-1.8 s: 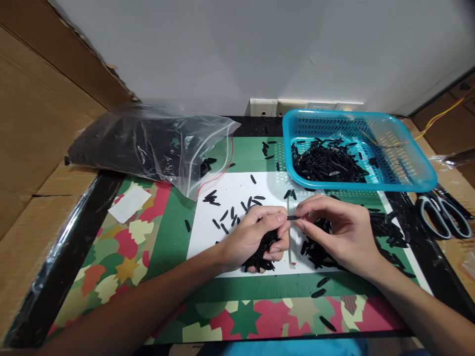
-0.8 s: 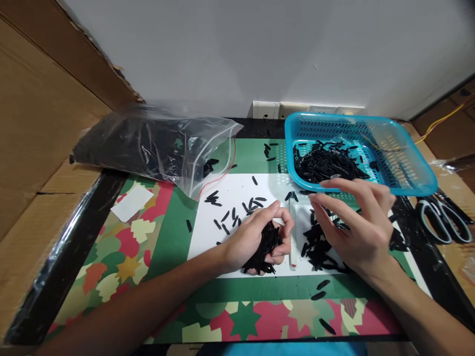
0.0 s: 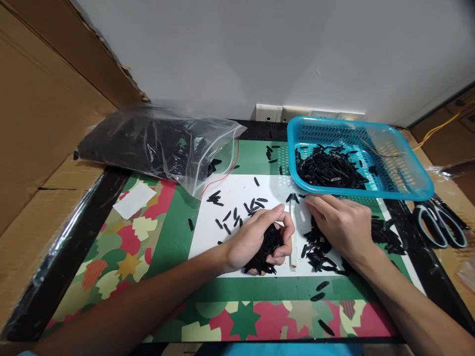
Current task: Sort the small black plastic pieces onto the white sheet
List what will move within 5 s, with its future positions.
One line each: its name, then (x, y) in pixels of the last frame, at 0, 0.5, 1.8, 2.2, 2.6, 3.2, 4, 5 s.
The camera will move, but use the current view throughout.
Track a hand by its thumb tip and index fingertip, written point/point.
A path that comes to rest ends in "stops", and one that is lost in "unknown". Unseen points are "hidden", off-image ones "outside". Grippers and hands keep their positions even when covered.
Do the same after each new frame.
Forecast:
small black plastic piece: hidden (291, 210) (296, 219) (296, 216) (295, 218) (293, 219) (294, 220) hidden
left hand: (285, 204)/(287, 237) (283, 202)/(286, 235) (291, 215)/(286, 239) (291, 216)/(286, 237) (290, 216)/(285, 235) (289, 213)/(284, 233) (291, 213)/(284, 231) (285, 208)/(285, 239)
right hand: (313, 202)/(308, 203) (313, 230)/(298, 220) (308, 222)/(305, 222) (307, 222)/(305, 222) (304, 224)/(302, 224) (303, 224)/(300, 222) (305, 223)/(302, 223) (377, 182)/(380, 162)

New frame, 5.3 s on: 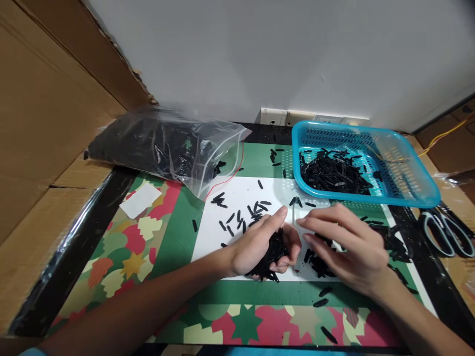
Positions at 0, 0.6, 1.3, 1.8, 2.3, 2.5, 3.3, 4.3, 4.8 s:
small black plastic piece: hidden (293, 234) (299, 222) (299, 222) (298, 225) (299, 224) (298, 224) hidden hidden
left hand: (287, 203)/(294, 257) (288, 209)/(304, 256) (294, 221)/(293, 247) (294, 222)/(293, 247) (296, 223)/(291, 247) (294, 221)/(290, 246) (297, 220)/(288, 250) (296, 220)/(292, 248) (298, 221)/(297, 242)
right hand: (312, 232)/(299, 223) (305, 233)/(303, 236) (309, 229)/(305, 223) (310, 228)/(305, 226) (311, 229)/(306, 228) (311, 227)/(308, 228) (309, 228)/(305, 228) (324, 224)/(321, 219) (296, 256)/(290, 250)

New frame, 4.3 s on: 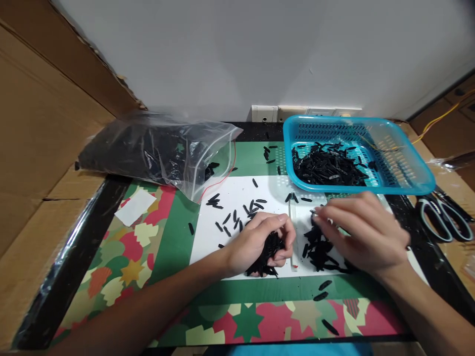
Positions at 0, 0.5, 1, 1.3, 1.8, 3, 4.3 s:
small black plastic piece: hidden hidden (290, 240) (293, 230) (294, 224) stops
left hand: (290, 217)/(288, 245) (292, 218)/(292, 239) (291, 218)/(292, 239) (289, 217)/(289, 236) (291, 216)/(285, 236) (291, 216)/(282, 241) (289, 216)/(281, 239)
right hand: (318, 219)/(314, 215) (292, 253)/(286, 248) (302, 243)/(295, 241) (305, 230)/(301, 230) (304, 226)/(301, 223) (304, 228)/(302, 236) (301, 227)/(296, 226)

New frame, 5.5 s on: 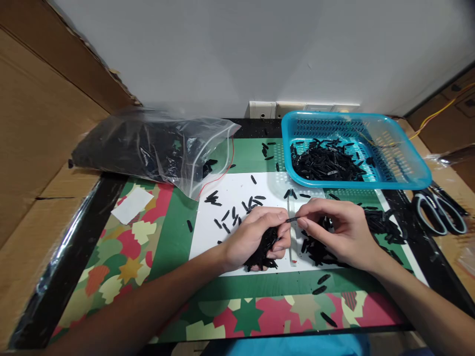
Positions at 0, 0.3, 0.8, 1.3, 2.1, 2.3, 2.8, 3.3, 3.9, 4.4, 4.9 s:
handful of black plastic pieces: (263, 249) (263, 251) (263, 250) (263, 249) (268, 255) (269, 259) (259, 252) (259, 246) (257, 245) (256, 247) (264, 255)
left hand: (288, 214)/(281, 234) (289, 215)/(281, 237) (289, 214)/(280, 236) (288, 213)/(280, 237) (281, 203)/(288, 245) (286, 206)/(288, 251) (284, 210)/(280, 237) (281, 209)/(274, 230) (280, 210)/(271, 226) (278, 209)/(272, 230) (279, 201)/(282, 242)
right hand: (300, 221)/(297, 222) (301, 221)/(297, 225) (301, 220)/(294, 214) (302, 222)/(296, 222) (292, 234)/(280, 233) (286, 240)/(277, 242) (301, 210)/(298, 215) (292, 208)/(290, 213) (292, 211)/(289, 215) (326, 203)/(324, 204) (294, 225)/(285, 222)

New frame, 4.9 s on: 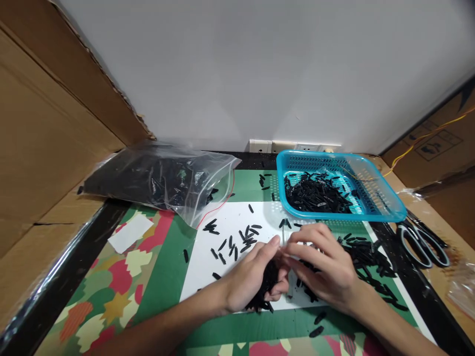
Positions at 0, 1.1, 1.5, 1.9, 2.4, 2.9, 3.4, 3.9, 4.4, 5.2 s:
left hand: (277, 231)/(281, 274) (282, 240)/(277, 262) stops
right hand: (292, 256)/(283, 252) (297, 246)/(294, 249) (294, 248)/(291, 248) (295, 245)/(293, 249) (294, 247)/(294, 250) (293, 250)/(291, 248) (294, 251)/(291, 250) (295, 255)/(292, 255) (298, 257)/(299, 260) (322, 244)/(322, 229)

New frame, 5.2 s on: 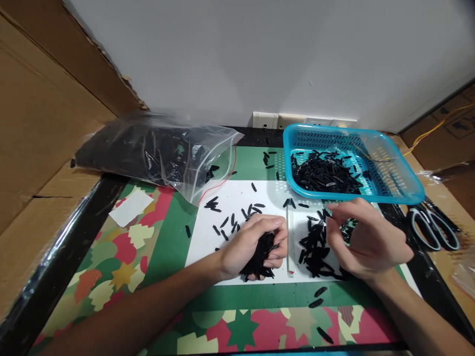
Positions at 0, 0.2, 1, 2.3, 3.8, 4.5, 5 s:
small black plastic piece: hidden hidden hidden (289, 230) (291, 229) (292, 227) (321, 205)
left hand: (284, 221)/(277, 241) (287, 222)/(277, 244) (289, 220)/(285, 248) (288, 223)/(278, 243) (286, 227)/(277, 240) (283, 216)/(277, 239) (277, 206)/(278, 243)
right hand: (327, 224)/(331, 208) (313, 235)/(316, 214) (288, 259)/(283, 254) (299, 232)/(293, 231) (303, 232)/(295, 227) (303, 232)/(299, 231) (329, 210)/(329, 210)

